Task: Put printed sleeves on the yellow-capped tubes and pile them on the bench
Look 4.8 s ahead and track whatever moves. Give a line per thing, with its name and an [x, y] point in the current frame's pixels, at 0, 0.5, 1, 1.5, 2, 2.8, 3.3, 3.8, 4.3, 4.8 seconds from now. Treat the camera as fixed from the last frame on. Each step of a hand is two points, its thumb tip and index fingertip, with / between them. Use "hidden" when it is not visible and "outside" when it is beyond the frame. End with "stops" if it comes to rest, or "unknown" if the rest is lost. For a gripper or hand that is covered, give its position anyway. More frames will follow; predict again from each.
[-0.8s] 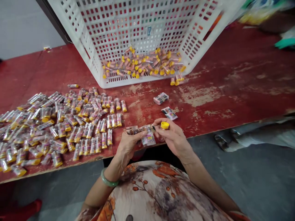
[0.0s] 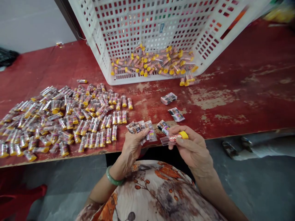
bunch of printed sleeves: [142, 130] [142, 132] [141, 131] [142, 135] [159, 133] [162, 134] [149, 133] [149, 134] stops
yellow-capped clear tube: [174, 138] [168, 142] [171, 148] [177, 151] [192, 151] [206, 159] [179, 145] [176, 141] [174, 142] [170, 143]
left hand: [150, 128]/[146, 124] [149, 127]/[146, 126] [148, 127]/[144, 125] [151, 130]/[148, 128] [174, 140]/[165, 133] [167, 134]/[164, 133] [158, 128]/[156, 128] [158, 128]/[156, 130] [155, 128]/[156, 129] [154, 128]/[153, 131]
right hand: [177, 138]/[174, 133] [169, 144]/[170, 138] [172, 151]/[175, 145] [172, 146]/[171, 142] [172, 142]/[175, 144] [193, 157]/[195, 153] [174, 148]/[178, 144] [172, 145]/[176, 141] [172, 145]/[174, 142] [170, 146]/[171, 144]

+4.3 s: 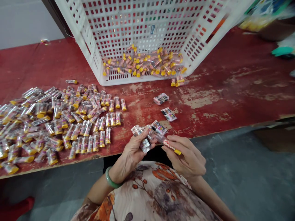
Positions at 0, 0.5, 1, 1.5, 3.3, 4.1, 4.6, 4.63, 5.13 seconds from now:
bunch of printed sleeves: [142, 136] [141, 137] [135, 133] [133, 139] [101, 176] [124, 143] [119, 136] [119, 137] [111, 143]
yellow-capped clear tube: [168, 144] [163, 146] [142, 141] [133, 136] [108, 153] [108, 139] stops
yellow-capped clear tube: hidden hidden hidden hidden hidden [179, 82] [154, 131] [151, 136] [129, 152]
left hand: [149, 129]/[150, 130] [148, 130]/[148, 132] [144, 132]/[142, 130] [142, 139]/[141, 133] [106, 168]/[109, 163] [130, 139]/[129, 138] [129, 134]/[126, 132] [129, 134]/[126, 132] [118, 141]/[118, 137]
right hand: [166, 146]/[168, 143] [163, 147]/[165, 145] [149, 152]/[148, 140] [145, 142]/[142, 137] [119, 146]/[116, 135] [181, 79]/[184, 89] unknown

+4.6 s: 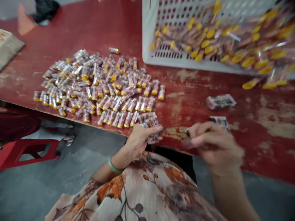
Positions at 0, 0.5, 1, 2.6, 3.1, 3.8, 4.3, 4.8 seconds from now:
bunch of printed sleeves: [150, 125] [140, 128] [129, 128] hidden hidden [132, 132] [136, 133] [139, 131]
yellow-capped clear tube: [193, 142] [157, 145] [161, 143] hidden hidden [142, 136] [146, 135] [150, 132]
left hand: [164, 127]/[159, 123] [151, 130]/[149, 125] [138, 127]/[138, 125] unknown
right hand: [191, 135]/[193, 141] [154, 134]/[155, 134] [164, 147]/[162, 141] unknown

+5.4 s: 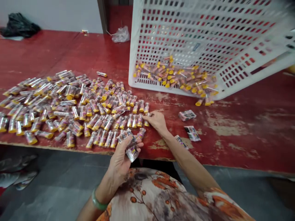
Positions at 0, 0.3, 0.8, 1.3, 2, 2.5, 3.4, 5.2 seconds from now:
bunch of printed sleeves: [129, 144] [132, 135] [142, 131] [149, 135] [146, 144] [148, 143] [168, 146] [181, 142]
yellow-capped clear tube: hidden hidden hidden hidden [169, 149] [169, 152] [189, 169] [214, 168]
left hand: [132, 136]/[134, 137] [141, 138]/[139, 131] [151, 133]/[147, 130] [156, 136]/[154, 139] [147, 140]/[150, 141] [153, 142]/[146, 142] [180, 150]/[169, 150] [195, 150]/[184, 141]
right hand: [143, 116]/[147, 118] [164, 106]/[166, 106] unknown

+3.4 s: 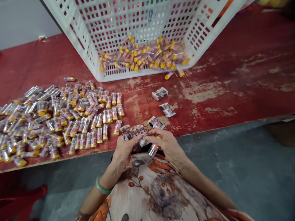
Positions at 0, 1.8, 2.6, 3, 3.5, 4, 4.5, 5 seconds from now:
bunch of printed sleeves: [134, 133] [143, 126] [160, 138] [146, 134] [149, 137] [128, 132] stops
yellow-capped clear tube: [154, 148] [170, 141] [172, 155] [170, 157] [172, 149] [159, 145] [153, 139] [161, 138]
left hand: [142, 134]/[137, 136] [154, 129]/[148, 124] [176, 150]/[166, 140] [164, 141]/[154, 134] [167, 144]/[157, 138] [135, 132]/[133, 132] [134, 130]/[133, 131] [137, 131]/[134, 133]
right hand: [146, 137]/[147, 138] [173, 143]/[168, 138] [176, 152]/[174, 152] [165, 149]/[164, 147] [169, 146]/[170, 147] [157, 148]/[155, 142] [150, 141]/[149, 135] [157, 141]/[156, 136]

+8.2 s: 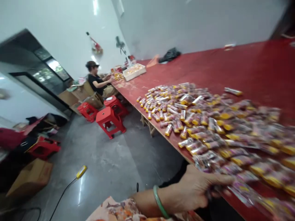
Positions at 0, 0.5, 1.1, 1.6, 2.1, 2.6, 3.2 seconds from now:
bunch of printed sleeves: [221, 171] [219, 172] [271, 197] outside outside outside outside
left hand: [240, 180]/[228, 174] [238, 182]/[221, 169] outside/[281, 209] outside outside outside outside

